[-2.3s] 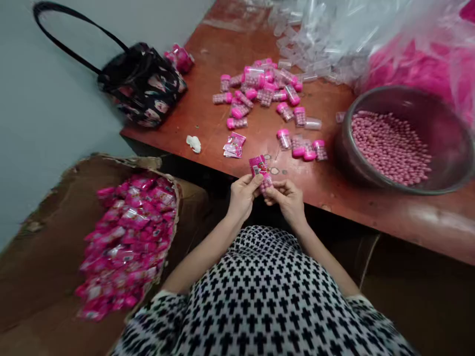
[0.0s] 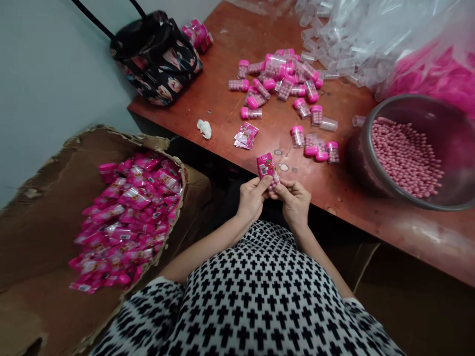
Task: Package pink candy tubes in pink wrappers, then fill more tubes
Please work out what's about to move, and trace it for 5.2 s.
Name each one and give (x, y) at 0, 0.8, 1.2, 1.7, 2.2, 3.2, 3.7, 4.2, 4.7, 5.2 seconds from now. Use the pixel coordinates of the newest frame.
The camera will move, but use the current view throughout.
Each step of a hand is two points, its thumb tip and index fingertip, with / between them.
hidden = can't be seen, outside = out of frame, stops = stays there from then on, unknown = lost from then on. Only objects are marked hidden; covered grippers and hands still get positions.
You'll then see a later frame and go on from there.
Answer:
pink printed wrapper: (266, 166) (262, 167) (262, 169) (267, 169) (265, 170) (255, 175) (259, 180) (255, 183) (261, 179) (263, 185)
pink-capped candy tube: (273, 181) (270, 179) (265, 177) (270, 177) (268, 177) (261, 183) (263, 186) (260, 190) (265, 186) (267, 190)
left hand: (273, 176)/(273, 180) (267, 177)/(270, 182) (259, 176)/(267, 181) (266, 173)/(266, 180) (266, 176)/(267, 185) (264, 176)/(262, 180) (261, 186)/(263, 188) (267, 179)/(262, 183) (265, 186)/(270, 186) (270, 194)/(272, 191)
right hand: (275, 183)/(277, 181) (272, 185)/(274, 184) (272, 182)/(273, 180) (271, 185)/(266, 185) (269, 185)/(266, 189) (263, 193)/(261, 195) (269, 190)/(263, 197) (261, 200)/(262, 203) (271, 191)/(265, 198) (271, 199)/(264, 199)

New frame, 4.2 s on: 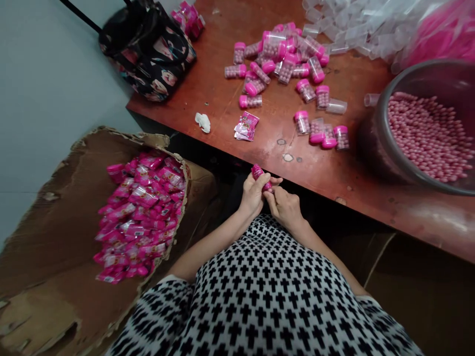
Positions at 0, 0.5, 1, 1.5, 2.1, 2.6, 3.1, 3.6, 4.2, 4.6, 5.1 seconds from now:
pink printed wrapper: (259, 175) (264, 171) (267, 177) (275, 187) (260, 174) (251, 174) (248, 179) hidden hidden hidden hidden
pink-capped candy tube: (264, 183) (269, 178) (272, 182) (276, 188) (264, 179) (257, 180) (254, 184) hidden hidden hidden hidden
pink printed wrapper: hidden hidden hidden hidden hidden hidden hidden hidden hidden (248, 123) (269, 145)
left hand: (271, 171)/(266, 175) (269, 178)/(275, 178) (275, 186)/(277, 184) (276, 196)/(280, 187) (266, 182)/(267, 186) (262, 177)/(260, 179) (262, 184)/(263, 184) (205, 153)/(202, 143) (222, 118)/(218, 112) (245, 130)/(248, 125) (265, 151)/(260, 140)
right hand: (266, 193)/(267, 195) (276, 183)/(270, 190) (276, 191)/(269, 192) (273, 194)/(268, 191) (267, 189)/(264, 191) (261, 188)/(261, 192) (259, 190)/(261, 197) (255, 186)/(254, 189) (261, 180)/(259, 184) (263, 175)/(260, 179) (269, 145)/(275, 134)

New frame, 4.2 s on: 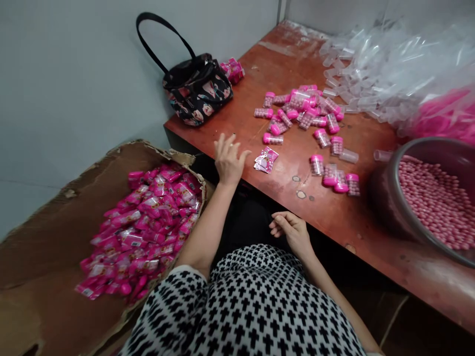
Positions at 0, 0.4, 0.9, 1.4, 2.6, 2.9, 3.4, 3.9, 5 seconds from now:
pink printed wrapper: hidden (269, 157) (289, 183) (284, 190) (285, 184) (284, 183) (292, 183) (293, 187) hidden
pink-capped candy tube: (317, 165) (317, 165) (317, 165) (318, 162) (290, 206) (294, 203) (295, 206) (295, 207) hidden
left hand: (249, 151)/(245, 145) (265, 163)/(269, 159) (285, 189)/(280, 176) (285, 190)/(281, 191) (289, 185)/(284, 185) (297, 192)/(293, 196) (301, 200)/(299, 202) (303, 205)/(299, 208) (256, 173)/(248, 161)
right hand: (277, 215)/(273, 217) (280, 211)/(276, 213) (290, 184)/(295, 174) (317, 162)/(325, 163) (290, 209)/(286, 207) (293, 209)/(290, 205) (296, 209)/(292, 205) (299, 207)/(300, 209) (293, 205)/(291, 209)

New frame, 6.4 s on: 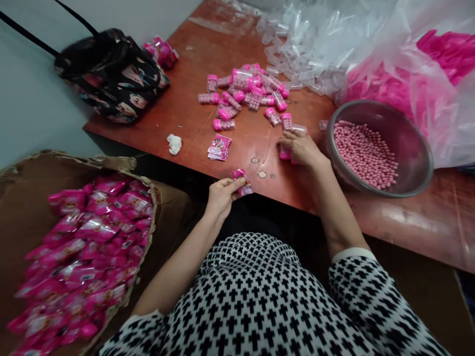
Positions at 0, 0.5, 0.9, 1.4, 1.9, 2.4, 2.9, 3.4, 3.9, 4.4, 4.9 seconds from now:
pink printed wrapper: (242, 182) (231, 171) (225, 168) (232, 167) (238, 162) (240, 161) (237, 160) (234, 165) (235, 169) (197, 176) hidden
pink-capped candy tube: (286, 151) (268, 152) (257, 164) (247, 181) (249, 177) (248, 177) (248, 176) (247, 179) (246, 183) (207, 181) hidden
left hand: (246, 178)/(240, 184) (230, 170)/(229, 173) (221, 164)/(221, 167) (231, 164)/(231, 167) (246, 167)/(244, 169) (248, 170)/(248, 176) (247, 171)/(247, 176) (247, 175)/(245, 180) (247, 180)/(246, 185) (204, 186)/(215, 185) (223, 149)/(220, 142)
right hand: (289, 146)/(280, 142) (268, 161)/(275, 150) (258, 170)/(265, 169) (247, 187)/(254, 184) (247, 187)/(255, 184) (247, 186)/(255, 183) (247, 187)/(255, 184) (246, 192)/(253, 188) (251, 191)/(250, 183) (242, 191)/(248, 183) (242, 185)/(246, 189)

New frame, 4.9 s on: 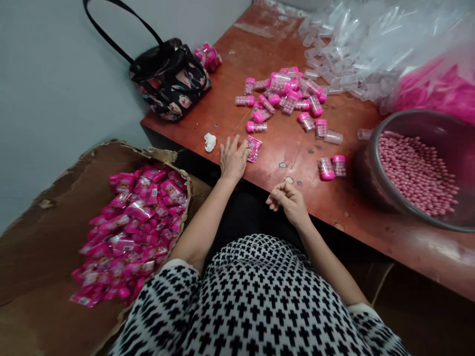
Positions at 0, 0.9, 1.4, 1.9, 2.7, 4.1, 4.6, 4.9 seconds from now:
pink printed wrapper: (253, 148) (269, 170) (239, 167) (255, 171) (264, 170) (276, 163) (276, 164) (278, 168)
pink-capped candy tube: (327, 169) (327, 169) (327, 169) (322, 176) (282, 189) (283, 183) stops
pink printed wrapper: hidden (273, 163) (251, 141) (255, 146) stops
left hand: (254, 151)/(251, 144) (268, 170)/(267, 174) (242, 171)/(239, 174) (255, 172)/(255, 175) (263, 170)/(264, 172) (284, 174)/(281, 179) (287, 177)/(283, 183) (288, 180)/(285, 183)
right hand: (272, 189)/(274, 193) (272, 167)/(279, 157) (253, 144)/(256, 133) (327, 170)/(317, 167) (284, 194)/(287, 193) (282, 192)/(284, 192) (285, 189)/(286, 191) (286, 191)/(286, 189)

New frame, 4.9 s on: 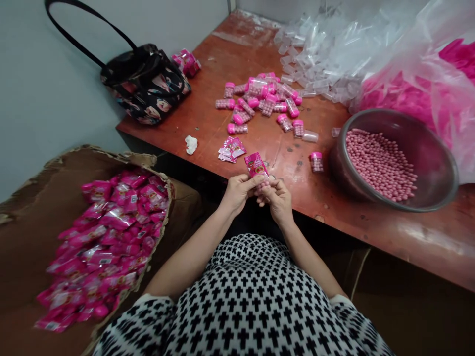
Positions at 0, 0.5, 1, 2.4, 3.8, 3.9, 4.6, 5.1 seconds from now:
pink printed wrapper: (256, 166) (226, 171) hidden hidden hidden hidden hidden hidden
pink-capped candy tube: (261, 181) (233, 179) hidden hidden hidden hidden hidden hidden
pink printed wrapper: hidden hidden (234, 146) (241, 172) (250, 164) (251, 165) (249, 169) (247, 171)
pink-capped candy tube: (317, 162) (317, 162) (317, 162) (289, 167) (259, 180) (259, 181) (255, 184) (250, 185)
left hand: (265, 176)/(263, 179) (235, 184)/(238, 183) (241, 152)/(237, 142) (243, 169)/(244, 172) (260, 177)/(260, 180) (261, 177)/(261, 182) (252, 176)/(255, 181) (250, 179)/(253, 183)
right hand: (265, 187)/(266, 186) (253, 186)/(257, 186) (253, 183)/(254, 189) (287, 170)/(289, 172) (258, 188)/(262, 184) (259, 188)/(262, 184) (255, 188)/(264, 187) (254, 193)/(257, 187)

